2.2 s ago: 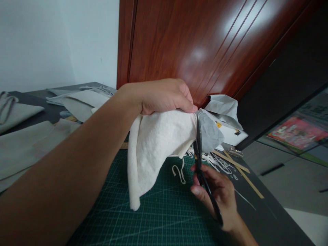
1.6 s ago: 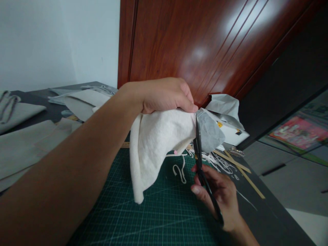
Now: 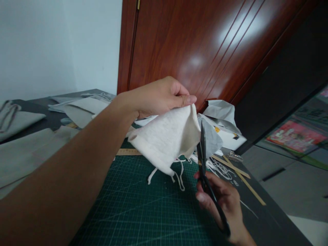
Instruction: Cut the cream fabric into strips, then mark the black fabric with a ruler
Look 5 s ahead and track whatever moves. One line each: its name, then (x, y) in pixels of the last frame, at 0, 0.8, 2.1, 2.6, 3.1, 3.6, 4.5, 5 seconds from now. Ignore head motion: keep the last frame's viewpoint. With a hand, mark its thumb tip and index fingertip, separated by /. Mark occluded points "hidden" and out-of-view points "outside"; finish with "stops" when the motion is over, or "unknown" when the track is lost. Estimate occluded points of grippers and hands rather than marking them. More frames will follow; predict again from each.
cream fabric piece: (167, 139) (172, 141) (168, 146) (167, 148) (165, 147) (164, 147) (163, 146) (169, 138)
left hand: (197, 105)/(189, 115) (198, 123)/(205, 118) (205, 121)/(200, 119) (204, 122)/(199, 120) (204, 123)/(198, 120) (204, 122)/(197, 120) (204, 123)/(196, 120) (193, 117)/(195, 112)

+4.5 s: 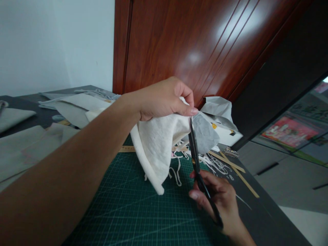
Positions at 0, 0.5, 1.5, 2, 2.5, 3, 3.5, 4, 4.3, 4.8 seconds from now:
cream fabric piece: (157, 142) (163, 134) (176, 140) (170, 140) (165, 142) (163, 144) (162, 145) stops
black scissors: (197, 170) (201, 170) (202, 171) (202, 171) (200, 172) (199, 173) (199, 174) (199, 175) stops
left hand: (199, 118)/(191, 115) (188, 112)/(190, 107) (201, 106)/(201, 108) (199, 118)/(203, 115) (200, 114)/(199, 115) (201, 117)/(195, 118) (202, 123)/(198, 123) (204, 126)/(199, 127) stops
right hand: (188, 192)/(190, 181) (190, 191)/(193, 179) (193, 192)/(195, 180) (192, 193)/(194, 181) (190, 196)/(192, 183) (191, 198)/(192, 183) (193, 207)/(191, 181) (195, 209)/(192, 181) (196, 210)/(192, 182) (199, 214)/(193, 182)

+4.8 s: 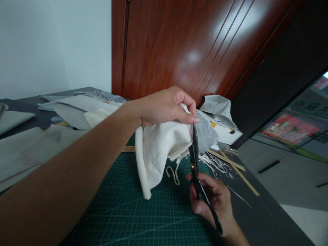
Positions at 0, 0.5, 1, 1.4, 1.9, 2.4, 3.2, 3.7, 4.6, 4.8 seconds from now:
cream fabric piece: (158, 146) (159, 147) (159, 146) (159, 146) (158, 146) (158, 146) (157, 146) (159, 142) (171, 143) (180, 139)
black scissors: (196, 175) (196, 175) (197, 177) (196, 177) (196, 177) (195, 176) (195, 175) (196, 173) (203, 170) (204, 168)
left hand: (200, 124)/(194, 125) (200, 125)/(194, 126) (202, 122)/(194, 126) (203, 120)/(191, 126) (202, 120)/(192, 126) (202, 120)/(192, 126) (202, 119)/(191, 127) (187, 128)/(200, 121) (185, 123)/(195, 114) (187, 115)/(191, 112)
right hand: (194, 212)/(189, 180) (196, 215)/(188, 181) (193, 211)/(189, 183) (189, 208)/(188, 183) (187, 206)/(188, 185) (187, 203)/(188, 186) (185, 200)/(188, 186) (186, 196)/(188, 185) (193, 191)/(194, 179) (194, 189)/(195, 178)

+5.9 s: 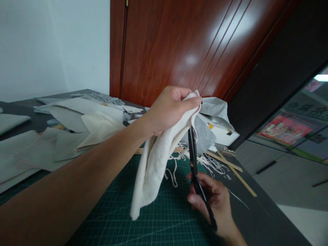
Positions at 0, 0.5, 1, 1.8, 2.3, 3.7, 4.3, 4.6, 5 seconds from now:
cream fabric piece: (159, 152) (164, 149) (165, 147) (163, 150) (161, 151) (165, 152) (168, 154) (168, 153) (167, 156)
left hand: (201, 102)/(200, 111) (198, 119)/(198, 115) (200, 113)/(198, 113) (202, 114)/(199, 115) (200, 115)/(197, 116) (197, 118)/(195, 119) (201, 121)/(198, 125) (202, 123)/(199, 126) (203, 127)/(200, 131)
right hand: (186, 196)/(188, 180) (189, 194)/(190, 179) (190, 196)/(191, 180) (187, 196)/(189, 177) (185, 195)/(188, 177) (187, 194)/(189, 178) (188, 195)/(190, 174) stops

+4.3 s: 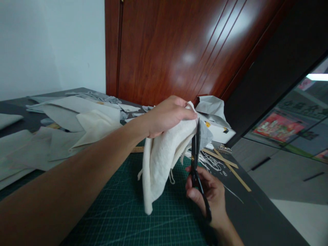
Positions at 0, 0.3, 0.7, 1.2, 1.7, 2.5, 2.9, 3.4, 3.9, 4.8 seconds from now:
cream fabric piece: (165, 152) (165, 151) (164, 154) (163, 153) (162, 152) (162, 149) (161, 148) (160, 148) stops
left hand: (197, 119)/(194, 123) (198, 121)/(195, 124) (199, 125)/(195, 129) (198, 126)/(195, 132) (196, 127)/(192, 132) (198, 117)/(192, 128) (200, 114)/(192, 126) (201, 112)/(190, 125) (201, 111)/(189, 125) (195, 117)/(189, 127)

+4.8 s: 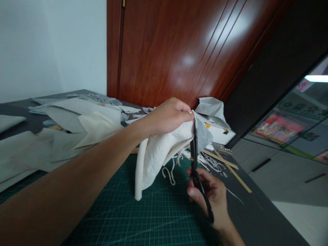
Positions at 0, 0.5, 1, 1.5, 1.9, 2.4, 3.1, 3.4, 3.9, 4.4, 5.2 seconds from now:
cream fabric piece: (159, 150) (159, 151) (160, 150) (158, 150) (158, 151) (159, 153) (161, 154) (160, 154) (159, 156) (158, 155) (157, 186)
black scissors: (194, 167) (194, 167) (195, 168) (195, 169) (195, 169) (194, 168) (195, 169) (195, 168) (195, 167) (194, 166) (209, 152)
left hand: (195, 118)/(189, 127) (195, 121)/(188, 131) (194, 124)/(188, 130) (193, 126)/(188, 130) (193, 128)/(189, 131) (192, 133)/(189, 135) (192, 133)/(189, 135) (192, 134)/(189, 135) (191, 138)/(188, 139) (191, 137)/(188, 139) (198, 174)/(194, 174)
right hand: (184, 189)/(187, 175) (184, 188)/(187, 172) (184, 186)/(187, 175) (184, 187)/(188, 177) (184, 187)/(187, 178) (185, 189)/(187, 174) (184, 188)/(187, 178) (183, 186)/(187, 177) (183, 185)/(187, 175) (182, 184)/(186, 177) (196, 168)/(200, 158)

